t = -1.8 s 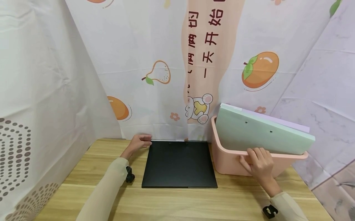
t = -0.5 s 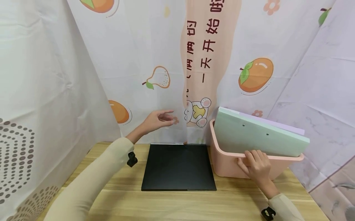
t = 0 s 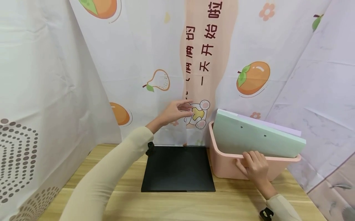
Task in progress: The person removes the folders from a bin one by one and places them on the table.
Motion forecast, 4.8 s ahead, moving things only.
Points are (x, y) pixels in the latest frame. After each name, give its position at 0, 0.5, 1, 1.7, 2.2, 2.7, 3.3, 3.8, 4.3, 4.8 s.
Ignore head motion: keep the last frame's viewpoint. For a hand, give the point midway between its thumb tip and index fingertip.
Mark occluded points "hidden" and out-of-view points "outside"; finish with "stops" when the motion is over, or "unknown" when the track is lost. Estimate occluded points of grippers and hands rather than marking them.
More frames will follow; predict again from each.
left hand: (192, 108) (207, 112) (213, 110) (218, 113) (217, 115) (218, 117) (219, 117) stops

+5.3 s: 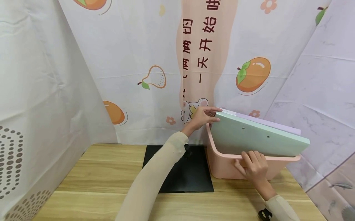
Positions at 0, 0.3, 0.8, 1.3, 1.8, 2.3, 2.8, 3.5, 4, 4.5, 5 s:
mint green folder: (254, 142) (254, 142) (254, 142) (256, 141) (257, 140) (259, 138) (260, 137) (263, 133) (264, 128) (261, 120) (245, 112)
left hand: (220, 116) (221, 115) (222, 115) (223, 114) (224, 112) (225, 110) (226, 108) (226, 104) (224, 98) (218, 88) (204, 83)

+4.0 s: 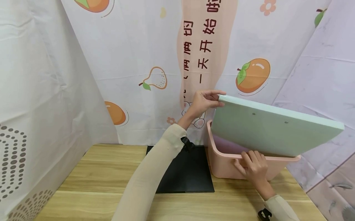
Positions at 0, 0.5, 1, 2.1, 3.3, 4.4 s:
mint green folder: (263, 128) (260, 119) (244, 112) (215, 108) (180, 109) (164, 129)
left hand: (224, 99) (218, 89) (204, 83) (173, 82) (136, 87) (126, 102)

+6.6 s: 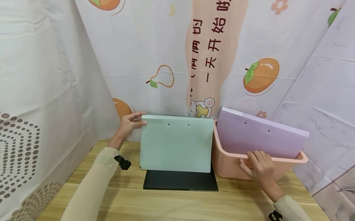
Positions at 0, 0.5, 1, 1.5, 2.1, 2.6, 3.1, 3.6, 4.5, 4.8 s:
mint green folder: (177, 144) (177, 145) (177, 145) (177, 145) (176, 145) (176, 146) (176, 150) (178, 154) (179, 159) (179, 159)
left hand: (144, 118) (144, 118) (144, 119) (144, 119) (144, 120) (144, 122) (144, 125) (146, 129) (150, 133) (151, 133)

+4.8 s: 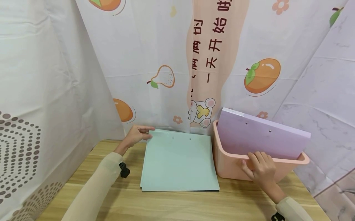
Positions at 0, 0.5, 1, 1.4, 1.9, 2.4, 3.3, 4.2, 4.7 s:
left hand: (151, 134) (152, 134) (152, 135) (152, 136) (153, 137) (153, 137) (153, 139) (153, 141) (153, 143)

